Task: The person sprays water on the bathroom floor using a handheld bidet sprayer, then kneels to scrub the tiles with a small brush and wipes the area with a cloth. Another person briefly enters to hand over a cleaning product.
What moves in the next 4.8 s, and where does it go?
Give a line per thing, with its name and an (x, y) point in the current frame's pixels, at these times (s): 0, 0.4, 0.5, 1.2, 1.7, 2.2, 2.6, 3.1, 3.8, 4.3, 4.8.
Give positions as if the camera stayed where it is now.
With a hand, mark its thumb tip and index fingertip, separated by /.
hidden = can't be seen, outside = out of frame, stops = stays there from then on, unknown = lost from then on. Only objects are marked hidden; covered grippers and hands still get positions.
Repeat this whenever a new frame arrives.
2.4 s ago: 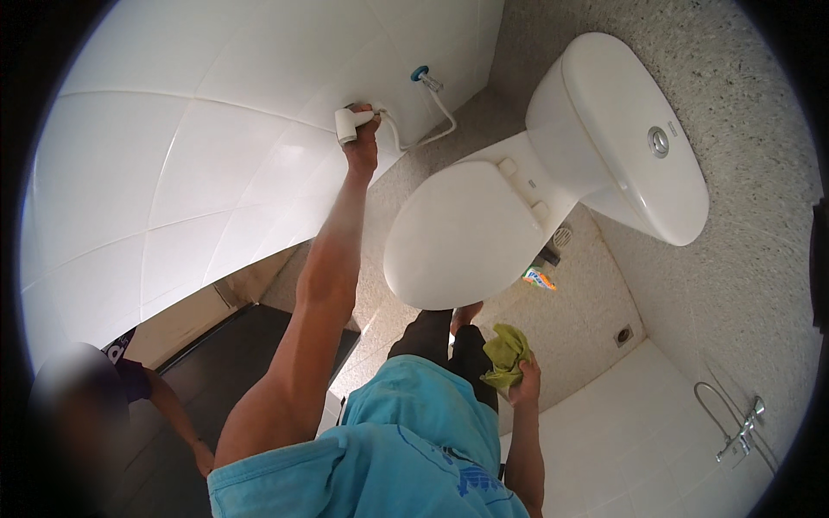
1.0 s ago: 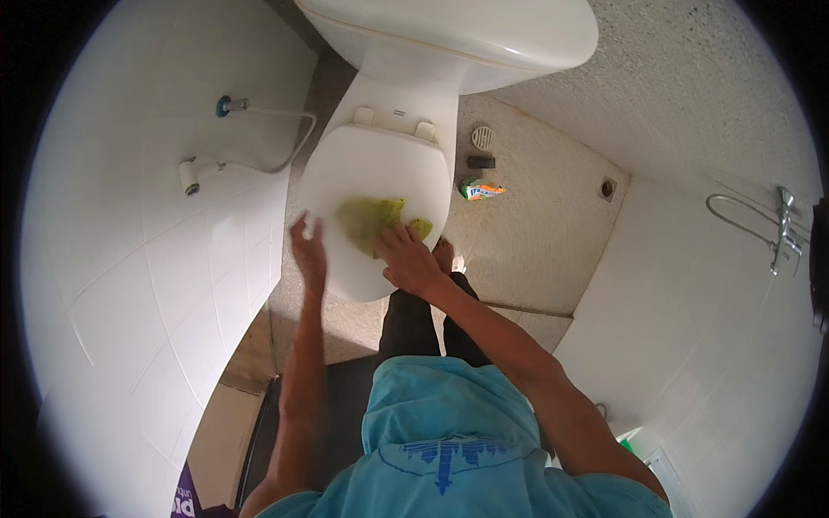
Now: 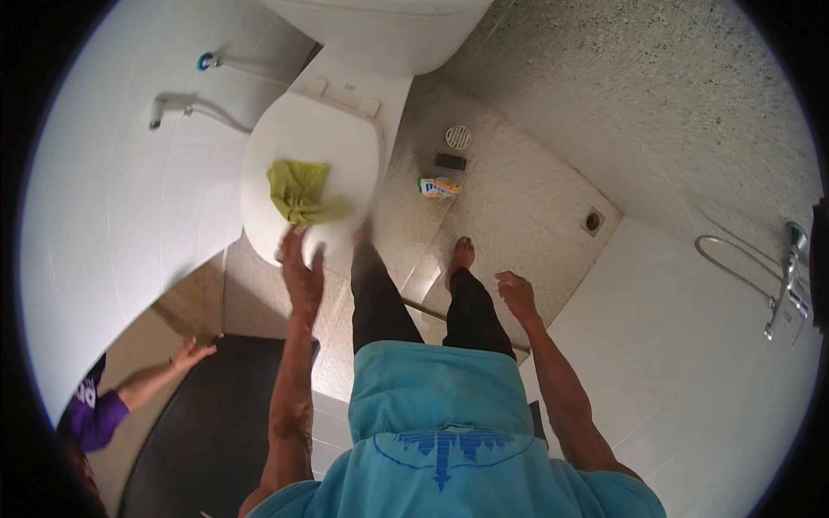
small black scrub brush: (451, 162) (451, 162) (451, 162) (451, 162) hidden hidden hidden hidden hidden (508, 191) (392, 260)
left hand: (320, 246)/(306, 225) (404, 343)/(395, 338) (413, 346)/(406, 344) (432, 369)/(431, 372) (499, 383)/(499, 383) (535, 392)/(534, 394) (532, 390)/(530, 392) (525, 379)/(525, 384) (519, 376)/(521, 380) (500, 378)/(505, 375) (422, 334)/(421, 341)
right hand: (502, 286)/(498, 278) (506, 316)/(502, 305) (501, 325)/(495, 316) (509, 325)/(505, 323) (544, 320)/(543, 321) (520, 192)/(522, 190) (492, 152)/(484, 144) (473, 153)/(464, 136) (470, 150)/(460, 136) (526, 184)/(502, 176) (404, 246)/(388, 253)

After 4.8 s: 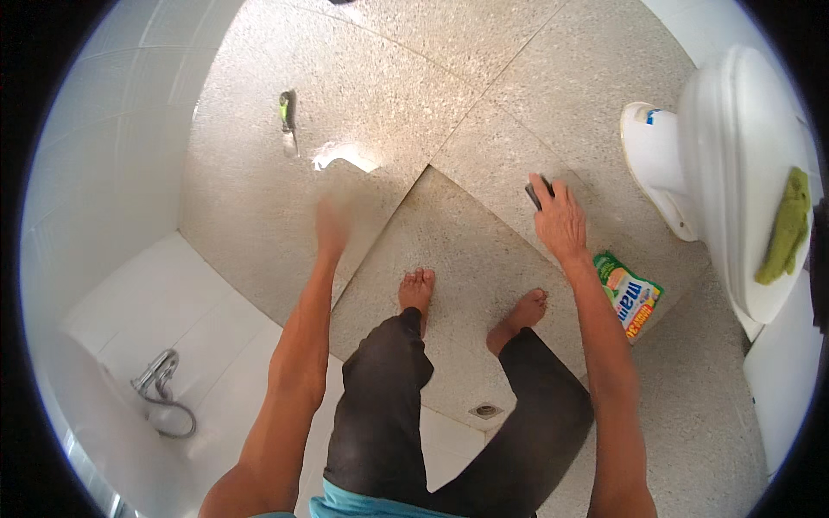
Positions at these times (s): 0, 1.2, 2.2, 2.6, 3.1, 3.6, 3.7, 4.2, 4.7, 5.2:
small black scrub brush: (539, 192) (429, 40) (394, 21) (400, 19) (390, 17) (426, 7) (392, 56) (410, 114) (509, 79) (576, 126)
left hand: (348, 201)/(328, 194) (346, 170)/(312, 170) stops
right hand: (547, 209)/(540, 178) (434, 56)/(409, 38) (394, 32)/(371, 24) (394, 30)/(371, 22) (385, 28)/(361, 20) (404, 26)/(389, 17) (386, 62)/(375, 52) (402, 94)/(412, 90) (474, 85)/(491, 84) (542, 123)/(552, 124)

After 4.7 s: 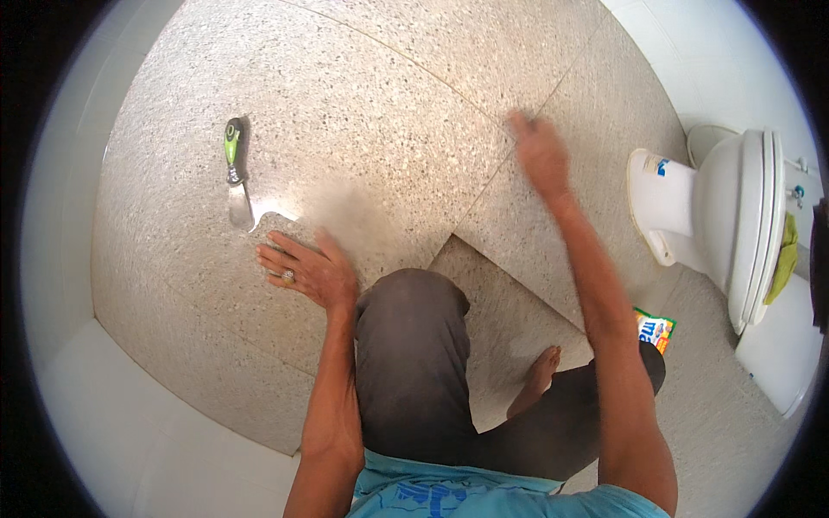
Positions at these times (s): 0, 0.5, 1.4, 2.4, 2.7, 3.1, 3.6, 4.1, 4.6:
small black scrub brush: (526, 123) (593, 177) (586, 214) (485, 185) (531, 139) (534, 126) (487, 114) (528, 162) (595, 225)
left hand: (320, 233)/(270, 237) (314, 232)/(265, 237) (300, 226)/(252, 235) (306, 227)/(258, 235) stops
right hand: (504, 130)/(516, 130) (568, 177)/(573, 176) (568, 226)/(571, 211) (472, 211)/(472, 196) (514, 153)/(519, 139) (525, 146)/(516, 128) (500, 141)/(488, 117) (534, 186)/(525, 163) (584, 239)/(587, 216)

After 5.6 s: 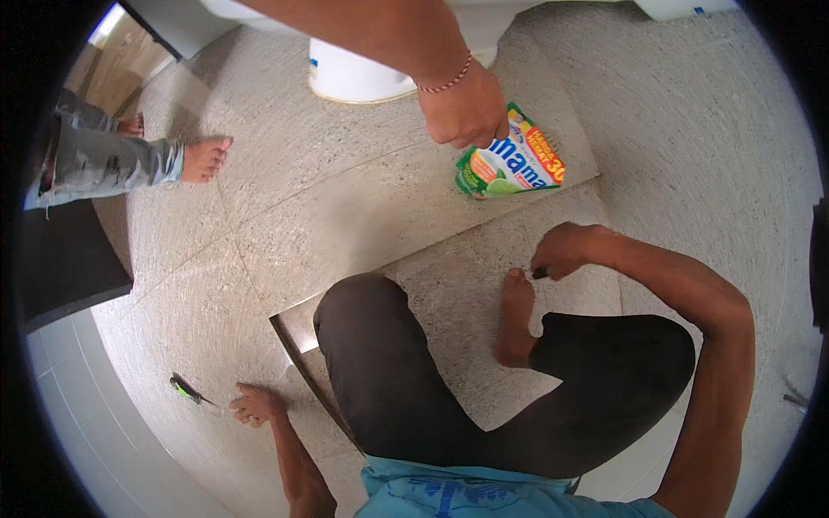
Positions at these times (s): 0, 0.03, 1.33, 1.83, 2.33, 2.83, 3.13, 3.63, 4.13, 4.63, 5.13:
small black scrub brush: (540, 272) (550, 267) (390, 176) (416, 160) (463, 126) (475, 112) (442, 151) (440, 157) (448, 151) stops
left hand: (237, 383)/(230, 405) (237, 383)/(230, 405) (302, 244)/(269, 239) (304, 242)/(271, 239) (305, 243)/(272, 240) (305, 244)/(271, 240) (303, 245)/(270, 241) (308, 248)/(275, 243) (313, 242)/(279, 238) stops
right hand: (546, 271)/(534, 269) (559, 268)/(547, 264) (405, 182)/(395, 167) (431, 168)/(423, 152) (461, 142)/(455, 123) (467, 131)/(465, 113) (445, 170)/(439, 150) (444, 164)/(441, 145) (451, 160)/(449, 136) stops

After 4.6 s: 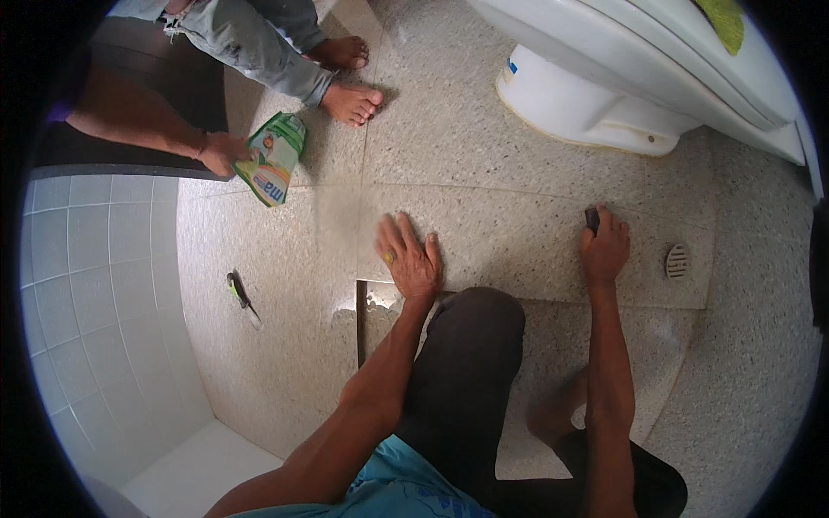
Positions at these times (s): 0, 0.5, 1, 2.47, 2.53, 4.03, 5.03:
small black scrub brush: (593, 220) (595, 218) (593, 217) (551, 172) (535, 179) (554, 191) (558, 194)
round white slotted drain cover: (676, 260) (676, 260) (676, 260) (676, 260) (676, 260) (676, 260) (543, 133)
left hand: (432, 236)/(399, 215) (432, 236)/(399, 215) (430, 236)/(399, 214) (427, 200)/(393, 186) (421, 199)/(387, 186) (419, 196)/(385, 183) unknown
right hand: (593, 229)/(601, 206) (592, 227)/(602, 204) (593, 225)/(602, 204) (575, 201)/(583, 186) (533, 192)/(533, 176) (546, 207)/(551, 189) (521, 156)/(533, 118)

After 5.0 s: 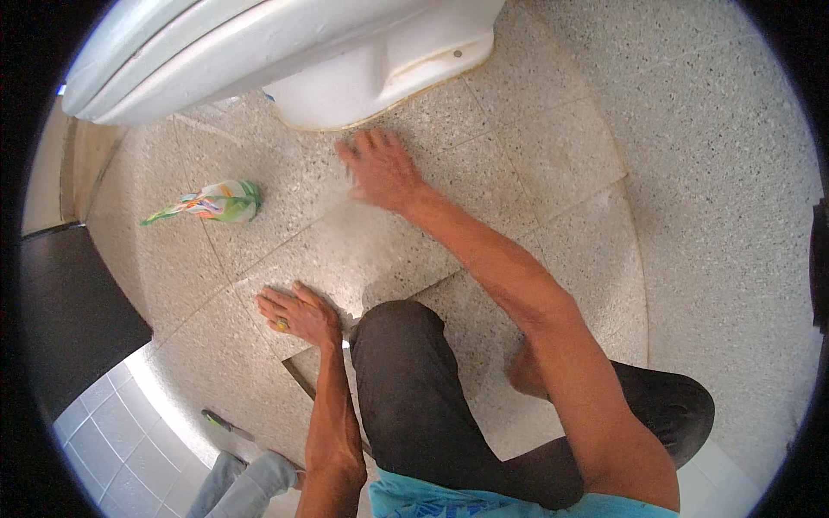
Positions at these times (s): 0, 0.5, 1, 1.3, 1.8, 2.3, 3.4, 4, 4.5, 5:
small black scrub brush: (411, 201) (413, 202) (570, 135) (561, 96) (609, 142) (602, 132) (594, 112) (599, 122) (609, 138) (614, 144)
round white slotted drain cover: (360, 155) (352, 170) stops
right hand: (357, 188)/(344, 144) (431, 224)/(418, 202) (563, 148)/(572, 129) (558, 112)/(563, 95) (603, 151)/(615, 135) (603, 144)/(612, 131) (595, 129)/(598, 112) (602, 136)/(606, 117) (609, 149)/(618, 134) (623, 153)/(624, 142)

